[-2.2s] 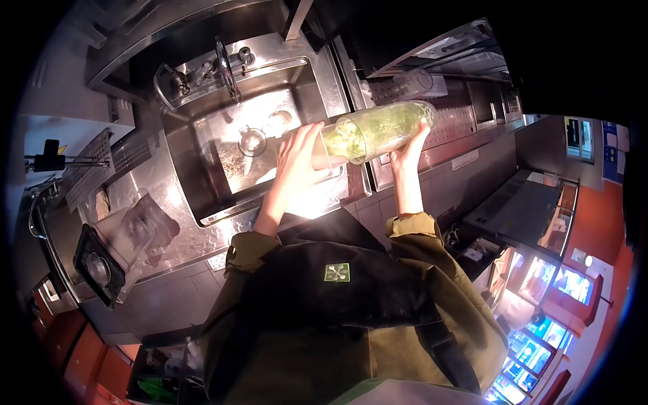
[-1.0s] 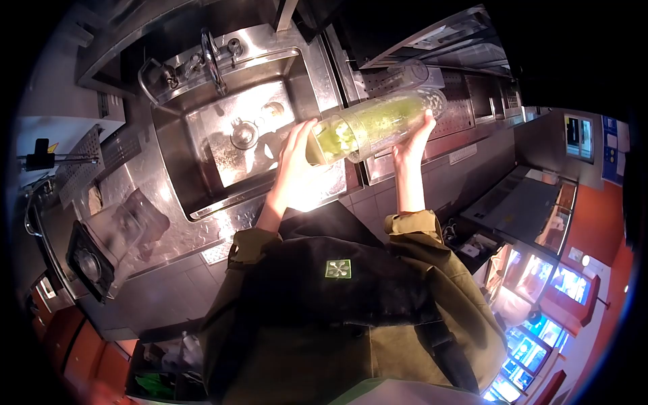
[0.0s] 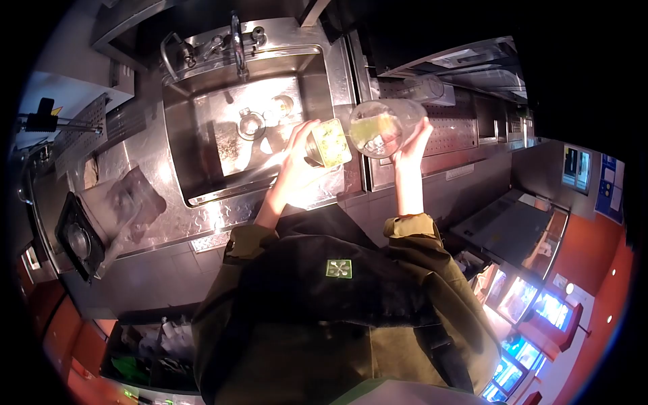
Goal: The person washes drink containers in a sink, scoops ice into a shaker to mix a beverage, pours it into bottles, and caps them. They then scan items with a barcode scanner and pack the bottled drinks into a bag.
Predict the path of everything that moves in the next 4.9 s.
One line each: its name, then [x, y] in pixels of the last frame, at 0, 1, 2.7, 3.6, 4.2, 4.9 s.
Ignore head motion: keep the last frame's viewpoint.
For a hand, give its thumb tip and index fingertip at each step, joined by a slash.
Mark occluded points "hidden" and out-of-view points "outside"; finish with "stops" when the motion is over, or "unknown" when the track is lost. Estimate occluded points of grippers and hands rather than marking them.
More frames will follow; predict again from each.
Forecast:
clear plastic shaker cup: [387, 127] hidden [269, 125] [269, 125] hidden hidden
square clear drink bottle: [328, 144] [232, 370] hidden hidden hidden hidden
clear domed shaker lid: hidden hidden hidden [250, 127] [257, 113] [246, 117]
left hand: [332, 165]/[317, 121] [246, 357]/[218, 375] [223, 353]/[218, 351] [254, 118]/[246, 112] [252, 114]/[253, 118] [218, 119]/[227, 127]
right hand: [429, 117]/[411, 105] [247, 144]/[248, 143] [287, 169]/[282, 167] [264, 44]/[265, 26] [258, 124]/[270, 97] [255, 128]/[252, 128]

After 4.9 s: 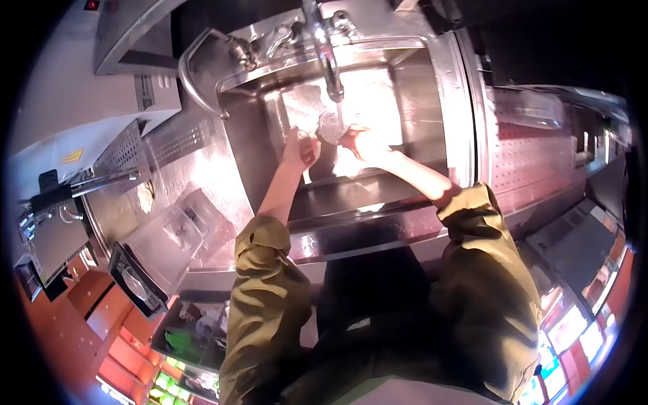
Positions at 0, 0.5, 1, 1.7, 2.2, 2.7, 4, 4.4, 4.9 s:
clear plastic shaker cup: hidden hidden hidden [373, 143] [345, 132] [322, 143] [356, 160] [330, 128] [341, 109]
clear domed shaker lid: [333, 127] [417, 164] [508, 178] [519, 180] stops
left hand: [296, 125]/[308, 135] [374, 159]/[358, 140] [522, 194]/[521, 165] [375, 147]/[374, 141] [334, 114]/[354, 115] [306, 131]/[329, 135] [283, 128]/[285, 124] [272, 134]/[274, 128] [281, 129]/[286, 126]
right hand: [346, 142]/[342, 141] [435, 159]/[428, 154] [516, 189]/[514, 183] [460, 133]/[455, 127] [402, 115]/[391, 101] [334, 157]/[321, 113] [364, 118]/[344, 133] [330, 152]/[341, 102] [330, 136]/[348, 93]

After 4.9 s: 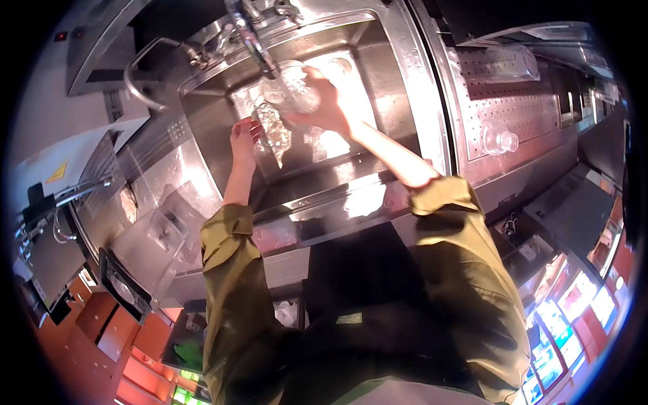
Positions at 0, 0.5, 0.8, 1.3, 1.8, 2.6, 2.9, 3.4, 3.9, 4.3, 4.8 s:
clear plastic shaker cup: [296, 91] [350, 136] [370, 112] [512, 100] [510, 91] stops
clear domed shaker lid: hidden [295, 94] [304, 109] [310, 102] [306, 113] [290, 110] [292, 104] [288, 99] [331, 130] [369, 158] [495, 156]
left hand: [245, 121]/[250, 118] [298, 100]/[295, 84] [311, 104]/[308, 104] [297, 99]/[309, 111] [317, 123]/[311, 129] [257, 91]/[255, 95] [279, 59]/[271, 42] [305, 36]/[307, 15] [259, 80]/[253, 62] [385, 165]/[377, 136] [499, 160]/[499, 141]
right hand: [285, 118]/[300, 74] [349, 101]/[333, 114] [387, 90]/[404, 69] [509, 111]/[553, 111] [435, 101]/[469, 87] [313, 117]/[310, 116] [313, 97]/[309, 96] [305, 121]/[296, 116] [355, 124]/[351, 126] [386, 153]/[376, 146] [527, 195]/[530, 186]

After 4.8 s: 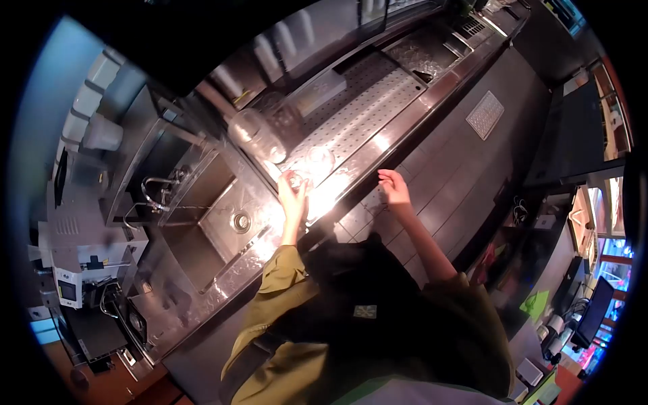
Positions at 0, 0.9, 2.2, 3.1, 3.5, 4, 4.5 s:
clear domed shaker lid: [296, 182] [324, 88] hidden hidden hidden hidden hidden
clear shaker cup with green drink: hidden outside outside [400, 67] [395, 71] [411, 80] [398, 78]
metal ice scoop: hidden [435, 60] hidden [411, 86] [396, 67] [382, 79] [399, 60]
left hand: [306, 181]/[288, 170] [343, 91]/[313, 94] [483, 33]/[469, 24] [417, 76]/[389, 71] [416, 76]/[388, 75] [420, 89]/[399, 95] [407, 73]/[388, 84]
right hand: [381, 182]/[377, 171] [466, 73]/[462, 71] [475, 11]/outside [421, 85]/[421, 84] [408, 61]/[406, 60] [396, 74]/[395, 77] [420, 56]/[418, 57]

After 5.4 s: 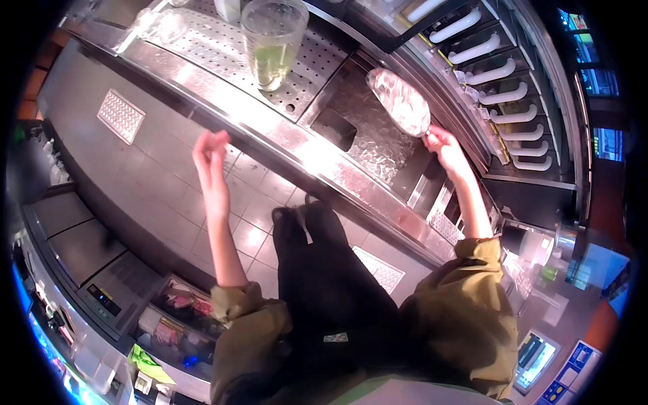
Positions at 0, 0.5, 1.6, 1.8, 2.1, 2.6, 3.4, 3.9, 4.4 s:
clear domed shaker lid: [164, 24] hidden hidden hidden hidden hidden hidden [170, 24] outside
metal ice scoop: [400, 102] [340, 23] [349, 22] [350, 23] [347, 19] [353, 28] [343, 127] stops
left hand: [215, 150]/[207, 131] [193, 255]/[191, 234] [188, 291]/[187, 270] [192, 287]/[191, 270] [194, 280]/[194, 264] [194, 279]/[194, 263] [173, 238]/[175, 223] [179, 26]/[167, 22] outside
right hand: [425, 133]/[417, 131] [401, 49]/[390, 55] [412, 44]/[400, 50] [414, 43]/[403, 51] [419, 42]/[407, 48] [412, 53]/[403, 58] [362, 130]/[361, 127] [310, 78]/[293, 90] [302, 51]/[271, 44]

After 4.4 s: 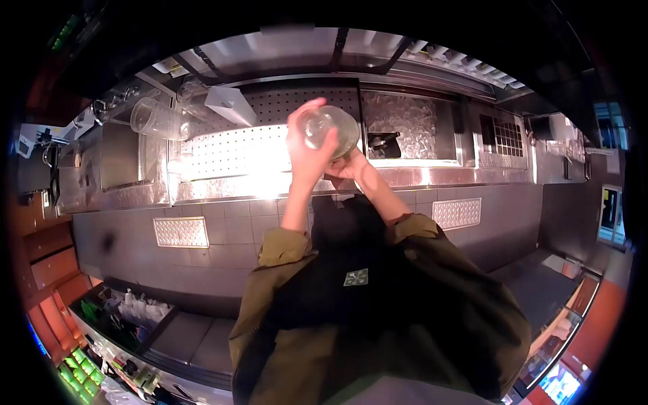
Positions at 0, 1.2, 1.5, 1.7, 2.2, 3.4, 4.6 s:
clear domed shaker lid: [322, 129] [339, 123] [338, 140] [355, 180] [398, 293] [307, 328] [167, 221]
clear shaker cup with green drink: [337, 137] [333, 130] [330, 147] [325, 145] [358, 225] [280, 246] [196, 175]
left hand: [332, 131]/[315, 107] [349, 126]/[318, 119] [351, 127]/[330, 114] [346, 127]/[327, 115] [415, 259]/[413, 236] [288, 309]/[272, 298] [182, 235]/[165, 222]
right hand: [344, 126]/[318, 133] [341, 133]/[327, 141] [346, 143]/[327, 145] [342, 140]/[322, 137] [371, 188]/[350, 182] [279, 226]/[260, 241] [196, 166]/[180, 175]

